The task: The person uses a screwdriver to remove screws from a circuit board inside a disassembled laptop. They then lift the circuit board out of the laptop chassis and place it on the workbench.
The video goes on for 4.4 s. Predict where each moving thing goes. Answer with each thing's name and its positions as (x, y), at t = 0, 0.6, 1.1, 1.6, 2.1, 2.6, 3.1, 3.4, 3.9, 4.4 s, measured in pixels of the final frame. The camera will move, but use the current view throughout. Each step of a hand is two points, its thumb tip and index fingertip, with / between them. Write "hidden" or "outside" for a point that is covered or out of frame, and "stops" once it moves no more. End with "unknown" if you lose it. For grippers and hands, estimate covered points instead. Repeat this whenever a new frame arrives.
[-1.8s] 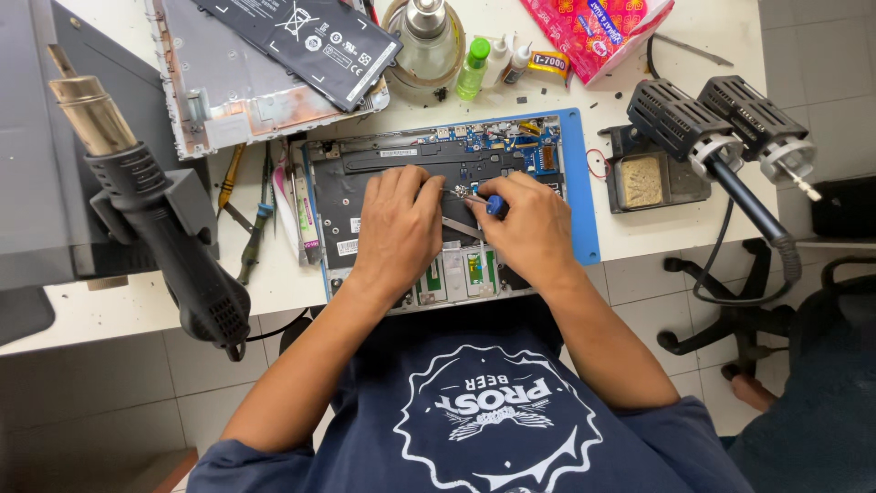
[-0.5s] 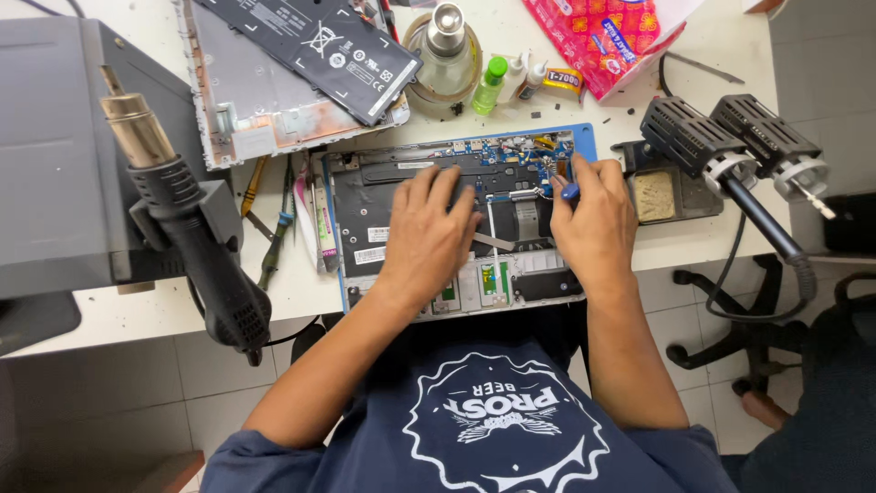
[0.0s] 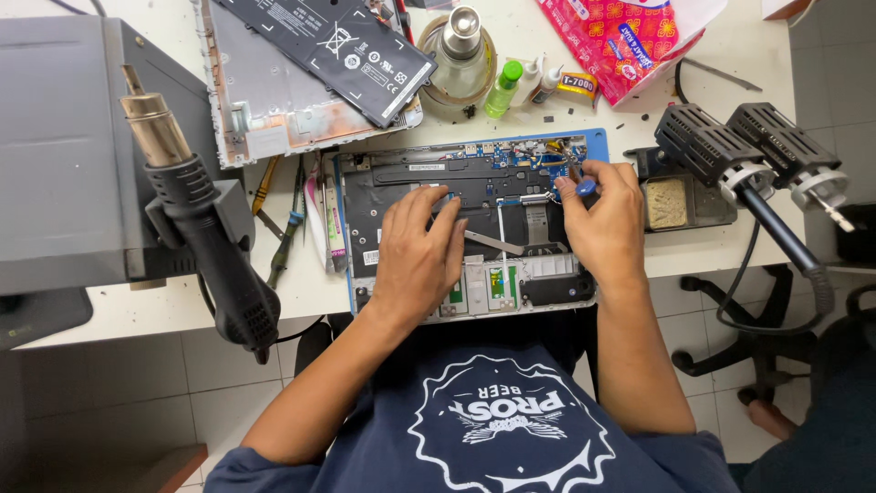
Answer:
left hand: (461, 220)/(459, 201) (439, 167)/(439, 161) (438, 155)/(432, 165) (439, 153)/(431, 164) (434, 154)/(428, 160) (434, 163)/(428, 163) (447, 197)/(428, 158) (447, 214)/(432, 152) (449, 209)/(431, 137) (449, 212)/(434, 143)
right hand: (561, 179)/(587, 166) (557, 183)/(585, 168) (552, 184)/(582, 168) (552, 186)/(580, 169) (553, 185)/(581, 168) (555, 185)/(584, 168) (561, 180)/(592, 160) (559, 179)/(596, 155) (537, 194)/(594, 148) (539, 198)/(589, 149)

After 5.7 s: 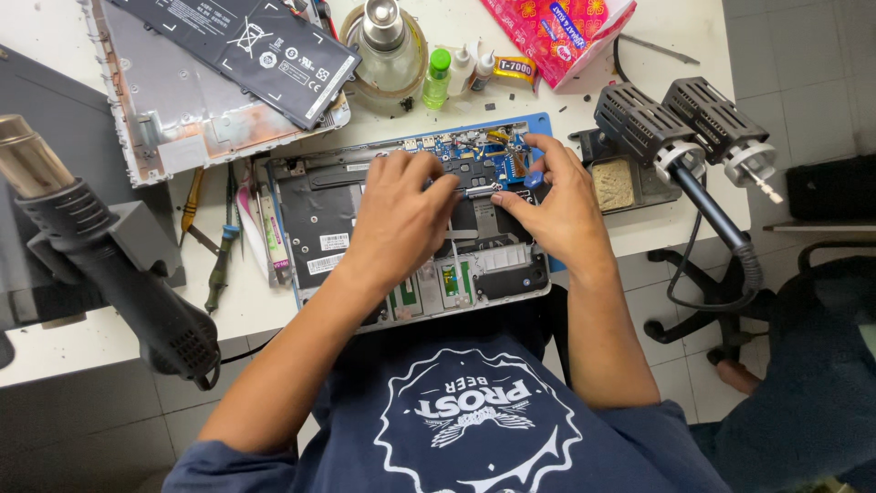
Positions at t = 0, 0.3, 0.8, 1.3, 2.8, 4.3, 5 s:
left hand: (457, 198)/(455, 186) (469, 190)/(466, 194) (478, 194)/(473, 191) (485, 231)/(479, 209) (364, 198)/(361, 160) (380, 201)/(370, 163) (383, 195)/(371, 159)

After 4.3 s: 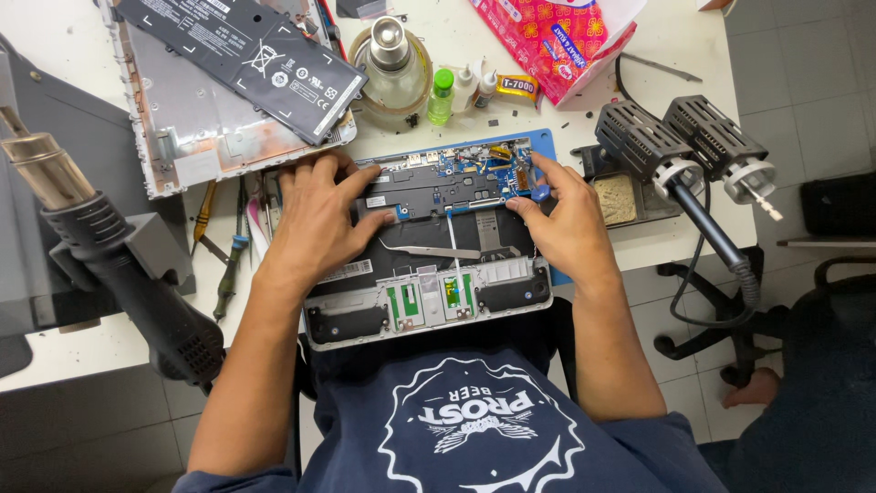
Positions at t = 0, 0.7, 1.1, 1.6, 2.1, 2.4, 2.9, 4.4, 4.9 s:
blue-capped screwdriver: (541, 192) (543, 192) (541, 192) (541, 193) (540, 194) (526, 181) (454, 164) (448, 164) (425, 146)
blue circuit board with black heatsink: (438, 181) (438, 181) (436, 181) (437, 182) (437, 182) (435, 183) (426, 185) stops
right hand: (507, 200)/(532, 155) (506, 205)/(532, 157) (506, 205)/(535, 160) (511, 203)/(539, 154) (509, 208)/(537, 156) (496, 205)/(519, 147) (445, 170)/(444, 150) (428, 163)/(435, 154) (397, 140)/(393, 118)

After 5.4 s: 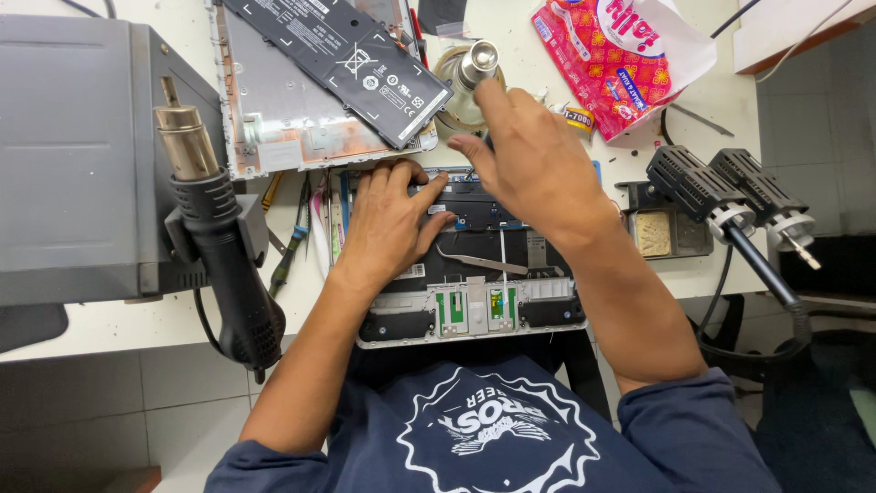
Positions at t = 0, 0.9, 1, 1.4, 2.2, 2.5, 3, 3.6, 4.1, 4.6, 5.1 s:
right hand: (459, 140)/(483, 107) (477, 159)/(480, 130) (474, 150)/(488, 127) (467, 159)/(482, 122) (479, 154)/(470, 116) (481, 149)/(476, 115) (485, 151)/(480, 119) (477, 142)/(479, 118) (472, 154)/(460, 132) (473, 150)/(478, 122) (484, 149)/(470, 127)

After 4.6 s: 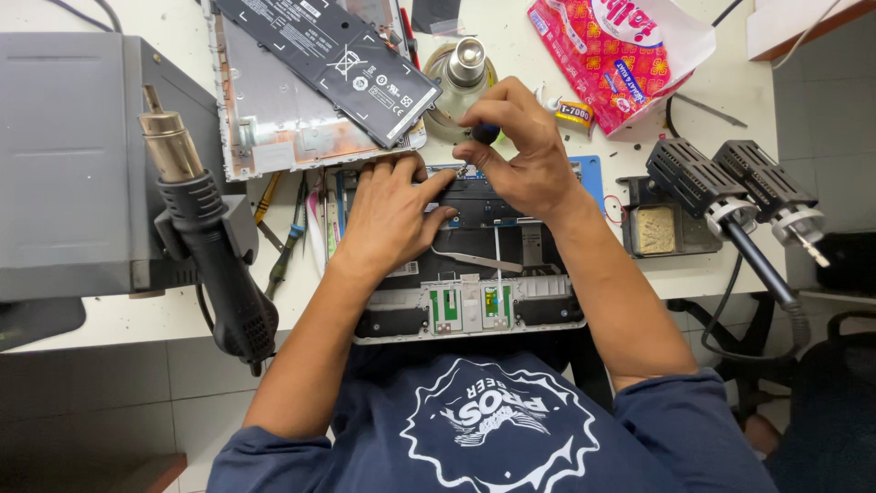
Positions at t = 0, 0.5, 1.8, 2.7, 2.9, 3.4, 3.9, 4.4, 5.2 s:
left hand: (450, 213)/(452, 176) (454, 211)/(451, 171) (443, 213)/(434, 174) (462, 211)/(442, 175) (467, 212)/(444, 177) (467, 211)/(440, 179) (469, 228)/(447, 176) (467, 220)/(448, 175) (463, 214)/(449, 174)
right hand: (457, 149)/(460, 121) (468, 148)/(450, 126) (475, 144)/(465, 100) (495, 151)/(483, 116) (479, 149)/(477, 112) (473, 158)/(478, 109) (469, 156)/(473, 110) (473, 148)/(464, 106) (482, 148)/(480, 111)

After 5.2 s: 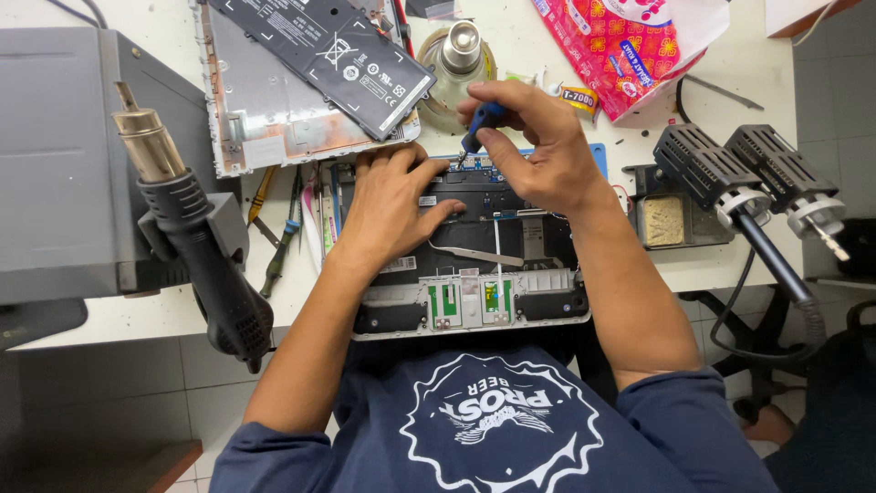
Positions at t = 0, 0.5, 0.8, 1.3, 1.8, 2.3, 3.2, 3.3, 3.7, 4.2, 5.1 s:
blue-capped screwdriver: (480, 126) (494, 107) (474, 142) (477, 147) (491, 153) (500, 166) (470, 161) (464, 158) (449, 161) (469, 157) (434, 157)
open laptop chassis: (463, 245) (463, 245) (464, 244) (462, 245) (462, 246) (460, 254) (460, 268) stops
blue circuit board with black heatsink: (476, 189) (477, 187) (475, 189) (475, 190) (474, 190) (471, 197) (465, 213) (464, 214) (463, 213) (465, 218) (459, 220)
left hand: (461, 206)/(446, 165) (459, 207)/(445, 166) (458, 205)/(447, 166) (445, 183)/(440, 156) (441, 181)/(434, 155) (436, 188)/(436, 164) (440, 207)/(432, 188) (441, 207)/(433, 188) (438, 206)/(430, 189) (459, 178)/(464, 166) (447, 178)/(443, 181)
right hand: (477, 138)/(473, 98) (489, 110)/(492, 62) (456, 147)/(451, 117) (469, 148)/(459, 118) (483, 156)/(471, 126) (503, 174)/(495, 141) (454, 173)/(452, 129) (450, 168)/(450, 126) (437, 171)/(415, 143) (439, 171)/(455, 127) (436, 177)/(407, 121)

